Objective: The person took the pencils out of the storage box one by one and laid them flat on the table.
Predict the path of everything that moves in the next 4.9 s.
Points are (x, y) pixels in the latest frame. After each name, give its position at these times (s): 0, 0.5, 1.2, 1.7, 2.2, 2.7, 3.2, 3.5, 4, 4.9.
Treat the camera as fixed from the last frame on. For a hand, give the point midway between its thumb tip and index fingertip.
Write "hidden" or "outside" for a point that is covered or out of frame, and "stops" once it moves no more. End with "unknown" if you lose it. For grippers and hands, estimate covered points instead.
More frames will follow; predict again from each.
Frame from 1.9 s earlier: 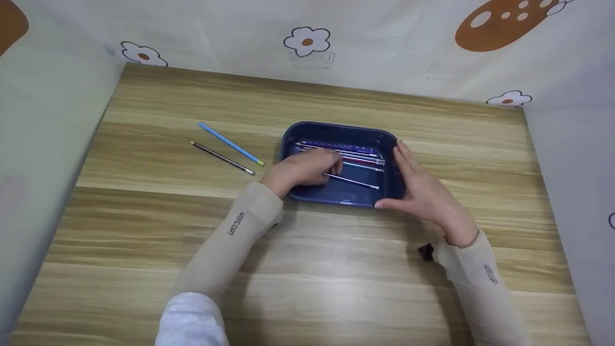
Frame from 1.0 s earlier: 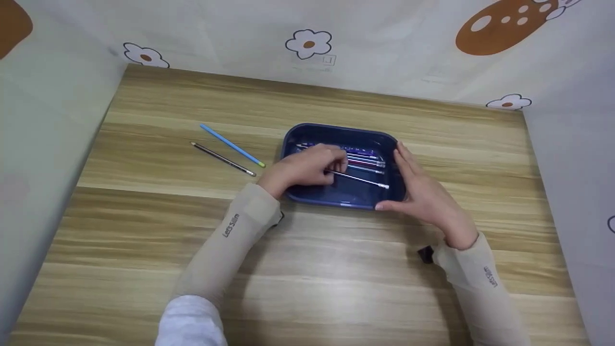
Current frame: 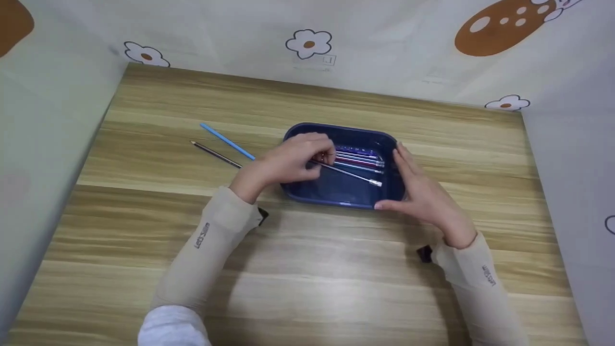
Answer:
dark purple striped pencil: (332, 167) (308, 166) (261, 168) (233, 172) (219, 171) (213, 171) stops
left hand: (320, 167) (295, 165) (253, 170) (223, 174) (208, 174) (198, 174) (196, 174) (194, 174) (193, 175) (197, 170)

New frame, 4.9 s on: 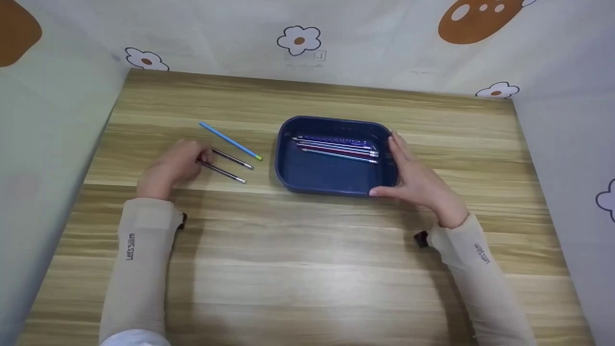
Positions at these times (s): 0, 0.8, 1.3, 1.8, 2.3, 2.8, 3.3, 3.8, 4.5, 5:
left hand: (197, 166) (198, 165) (206, 163) (213, 160) (217, 159) (224, 157) (233, 152) (242, 149) (261, 147) (276, 147)

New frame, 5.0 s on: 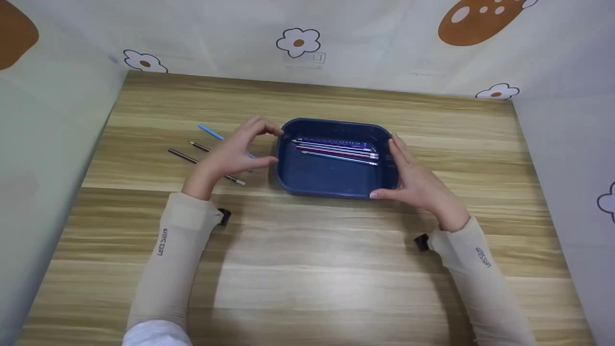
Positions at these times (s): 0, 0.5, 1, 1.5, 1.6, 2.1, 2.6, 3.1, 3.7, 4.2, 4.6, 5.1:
left hand: (275, 150) (286, 151) (296, 152) (307, 155) (308, 156) (320, 159) (330, 164) (330, 167) (323, 171) (325, 170) (323, 168) (320, 166)

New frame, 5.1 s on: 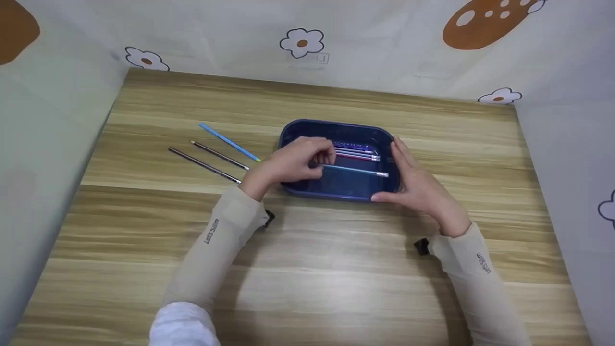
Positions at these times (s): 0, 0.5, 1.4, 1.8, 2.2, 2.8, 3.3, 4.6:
teal striped pencil: (340, 168) (326, 168) (268, 171) (236, 178) (210, 182) (199, 180) stops
left hand: (321, 168) (308, 169) (257, 171) (225, 178) (198, 183) (184, 182) (183, 180) (213, 173)

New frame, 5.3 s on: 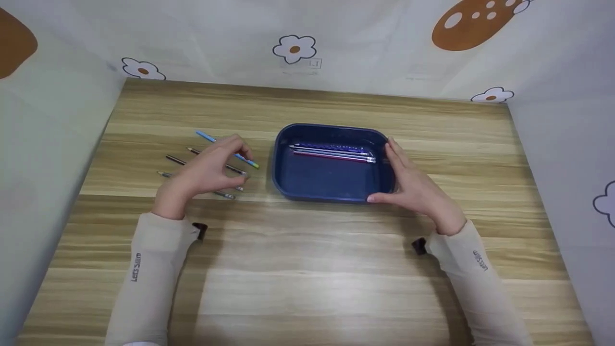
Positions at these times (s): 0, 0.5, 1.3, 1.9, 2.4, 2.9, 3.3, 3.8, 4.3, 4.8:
red striped pencil: (334, 158) (334, 158) (334, 158) (334, 158) (334, 158) (335, 161) (335, 166) (341, 163) (339, 163) (317, 162)
left hand: (245, 172) (272, 169) (308, 165) (323, 167) (323, 164) (323, 165) (321, 167) (326, 164) (323, 164) (301, 162)

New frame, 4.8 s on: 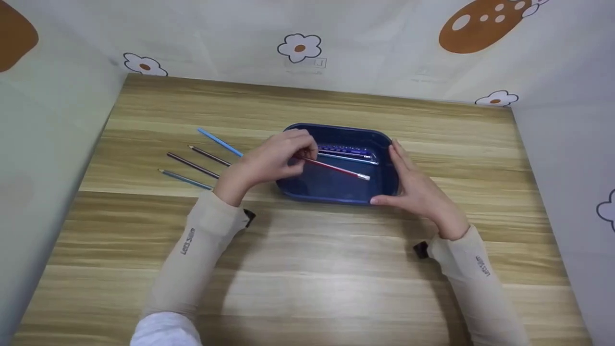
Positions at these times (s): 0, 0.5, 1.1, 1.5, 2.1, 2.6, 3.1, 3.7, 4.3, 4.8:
red striped pencil: (320, 163) (271, 166) (220, 181) (199, 196) (189, 198) stops
left hand: (303, 162) (258, 167) (208, 184) (185, 198) (176, 201) (178, 194) (185, 192) (229, 170) (290, 160) (313, 165)

